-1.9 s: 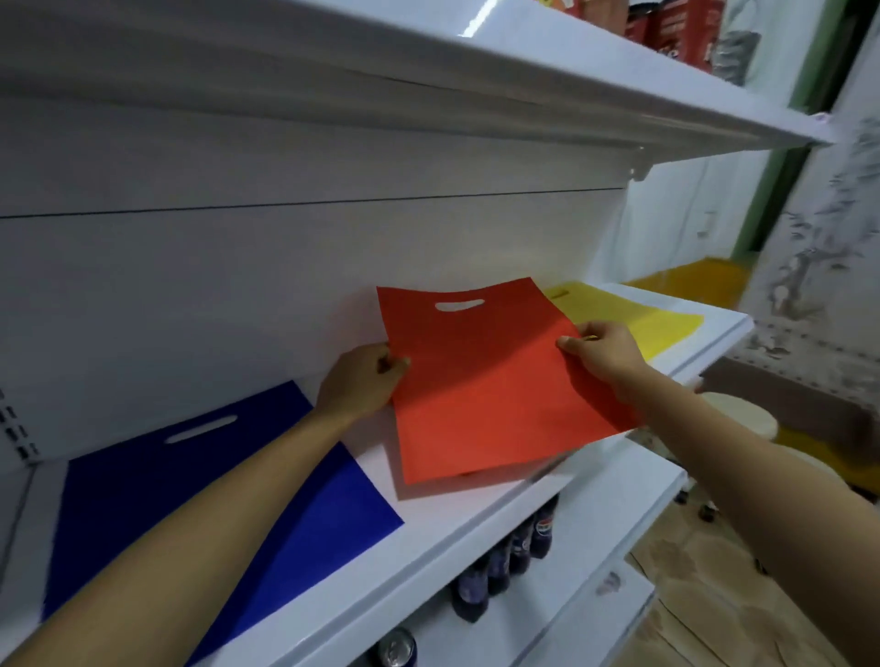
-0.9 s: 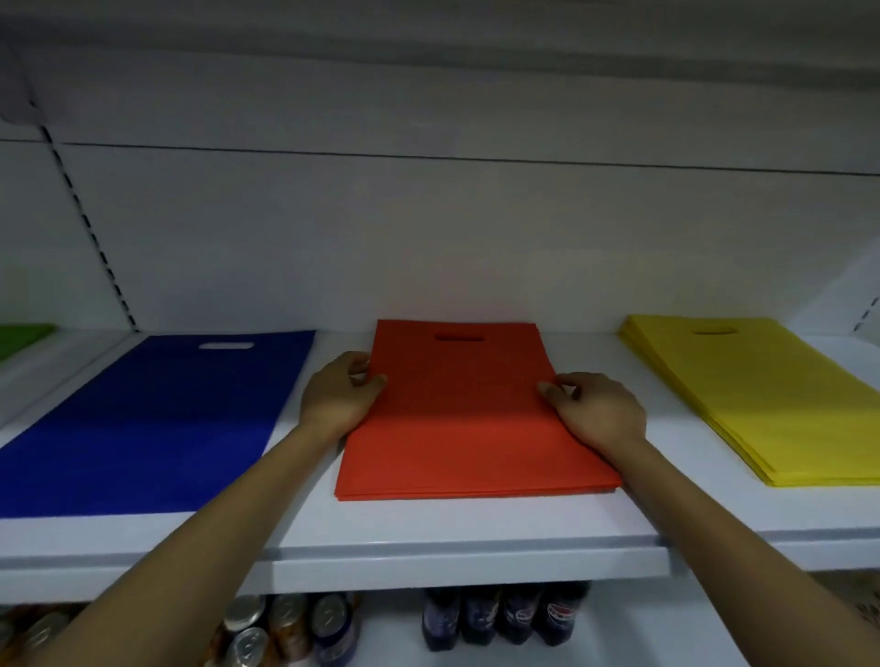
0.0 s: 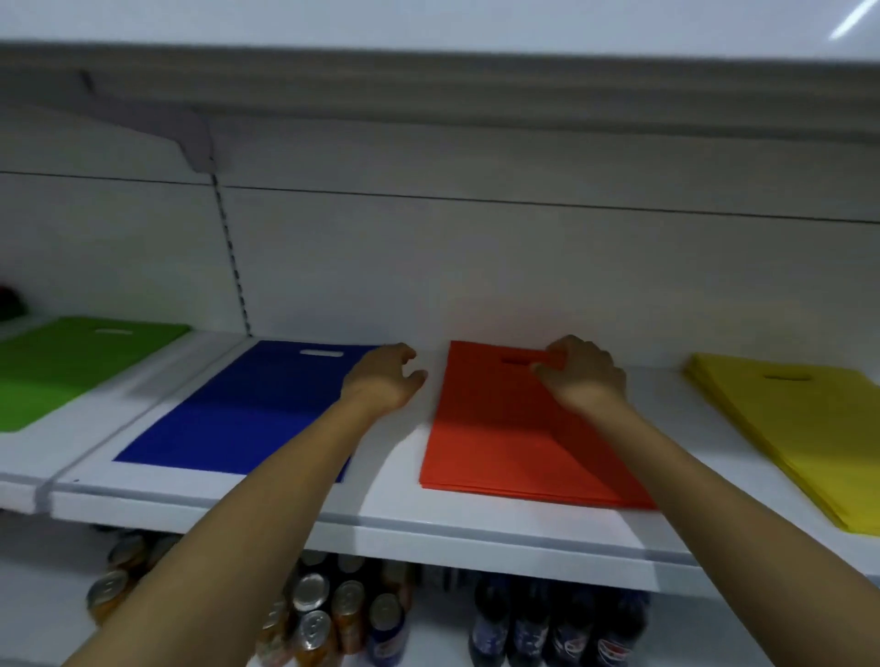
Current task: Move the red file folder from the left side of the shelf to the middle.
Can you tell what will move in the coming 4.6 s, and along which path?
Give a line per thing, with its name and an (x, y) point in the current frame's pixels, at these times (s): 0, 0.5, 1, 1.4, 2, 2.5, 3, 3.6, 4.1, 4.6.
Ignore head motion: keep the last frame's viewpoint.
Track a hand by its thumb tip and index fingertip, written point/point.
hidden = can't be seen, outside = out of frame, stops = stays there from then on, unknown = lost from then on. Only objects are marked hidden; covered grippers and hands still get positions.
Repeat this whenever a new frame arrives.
left hand: (423, 366)/(411, 348) outside outside outside outside outside outside outside outside outside
right hand: (534, 363)/(549, 349) (56, 366)/(82, 353) outside outside outside outside outside outside outside outside

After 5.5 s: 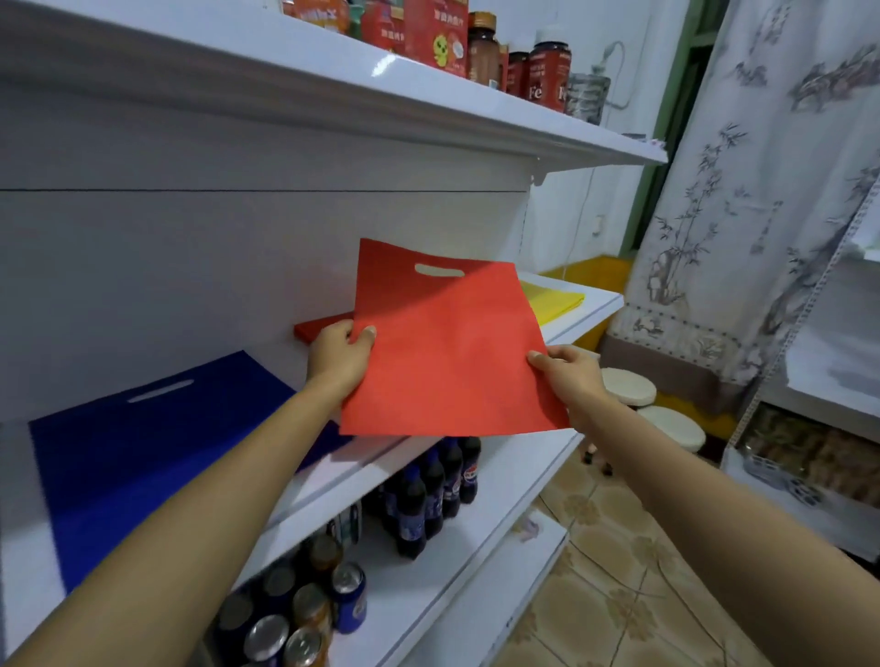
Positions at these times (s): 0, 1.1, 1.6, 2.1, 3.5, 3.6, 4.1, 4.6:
red bag-style folder with cutout handle: (447, 347) (400, 347) (397, 348) (393, 341) stops
left hand: (370, 325)/(376, 337) (347, 346)/(337, 354) (352, 342)/(337, 348) (337, 343)/(324, 347) unknown
right hand: (529, 352)/(533, 357) (446, 318)/(448, 321) (450, 330)/(444, 320) (450, 314)/(449, 312) unknown

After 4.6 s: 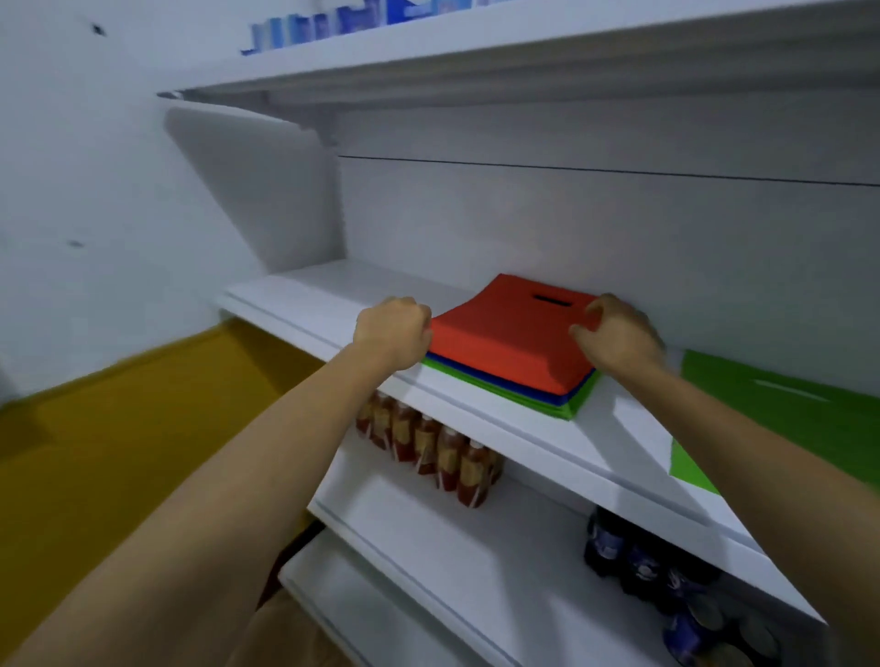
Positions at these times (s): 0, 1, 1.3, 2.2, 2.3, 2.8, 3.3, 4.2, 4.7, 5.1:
red bag-style folder with cutout handle: (520, 331) (536, 335) (543, 313) (793, 346) outside hidden hidden hidden outside outside
left hand: (427, 321)/(421, 319) (482, 311)/(479, 293) (478, 283)/(475, 278) (669, 284)/(663, 290) (748, 301)/(738, 305) outside unknown
right hand: (573, 323)/(588, 308) (586, 334)/(606, 339) (586, 296)/(592, 298) outside outside unknown

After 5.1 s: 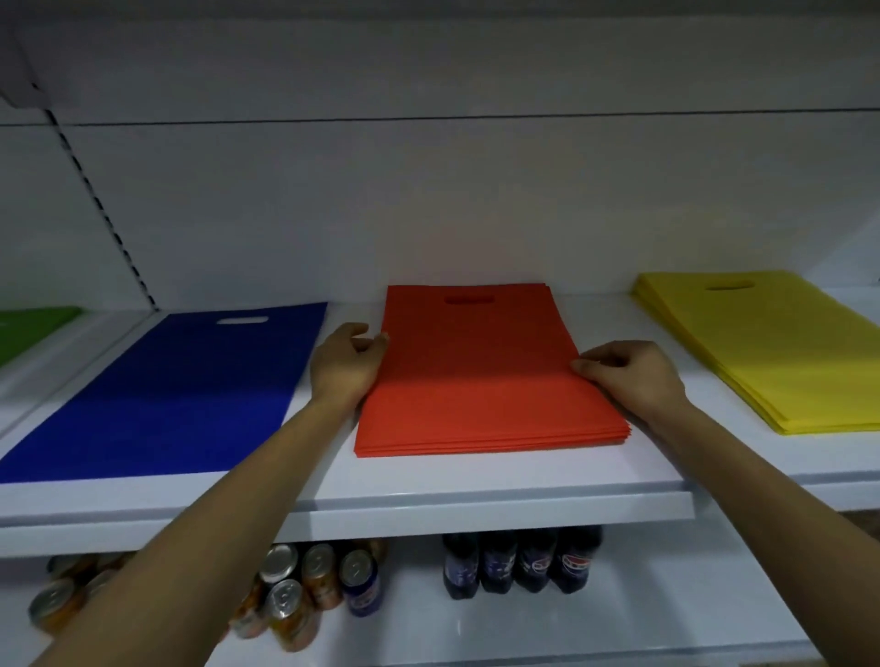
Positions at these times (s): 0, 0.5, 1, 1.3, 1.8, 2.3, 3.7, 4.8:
red bag-style folder with cutout handle: (480, 366) (484, 365) (482, 364) (451, 347) stops
left hand: (383, 331)/(366, 325) (389, 336)/(395, 340) (400, 333)/(382, 334) (362, 333)/(342, 306) outside unknown
right hand: (570, 359)/(576, 359) (576, 356)/(576, 355) (572, 356)/(583, 349) (536, 324)/(554, 291) (232, 286)/(243, 214) outside outside outside

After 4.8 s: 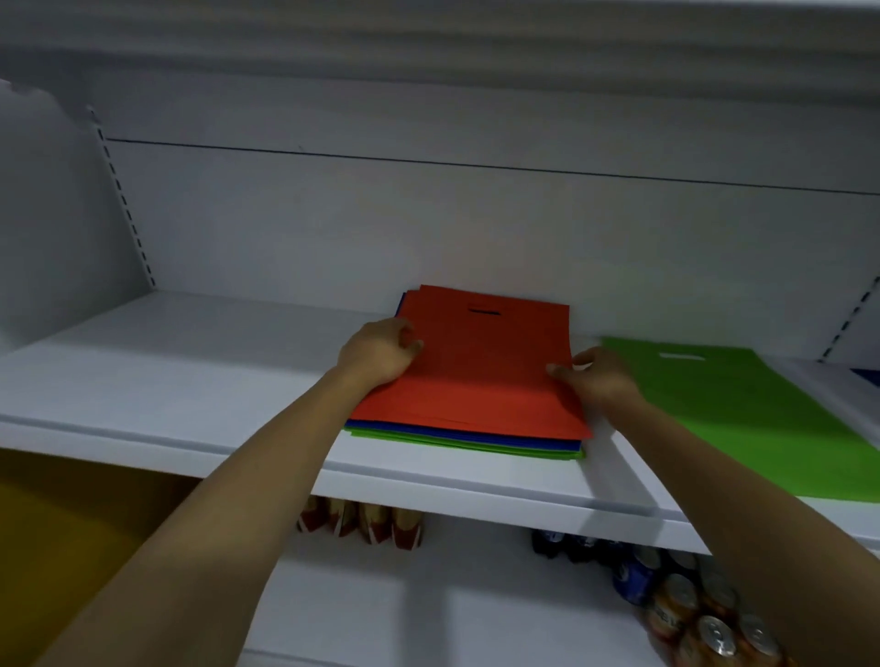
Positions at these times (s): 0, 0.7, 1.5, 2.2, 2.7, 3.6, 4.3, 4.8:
red bag-style folder with cutout handle: (478, 362) (474, 362) (801, 374) outside outside outside outside outside
left hand: (421, 339)/(413, 326) (420, 367)/(390, 347) (686, 306)/(662, 303) outside outside outside outside outside
right hand: (548, 363)/(572, 365) (546, 372)/(566, 383) outside outside unknown

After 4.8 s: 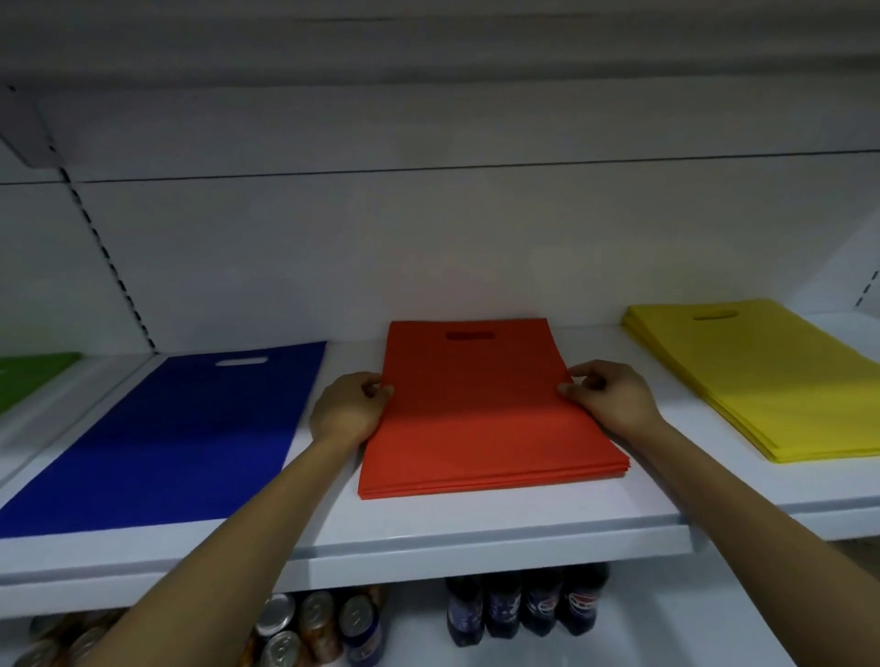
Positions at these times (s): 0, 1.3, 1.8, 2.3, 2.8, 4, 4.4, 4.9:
red bag-style folder with cutout handle: (483, 402) (342, 370) stops
left hand: (388, 381)/(378, 369) outside unknown
right hand: (558, 383)/(566, 374) outside outside outside outside outside outside outside

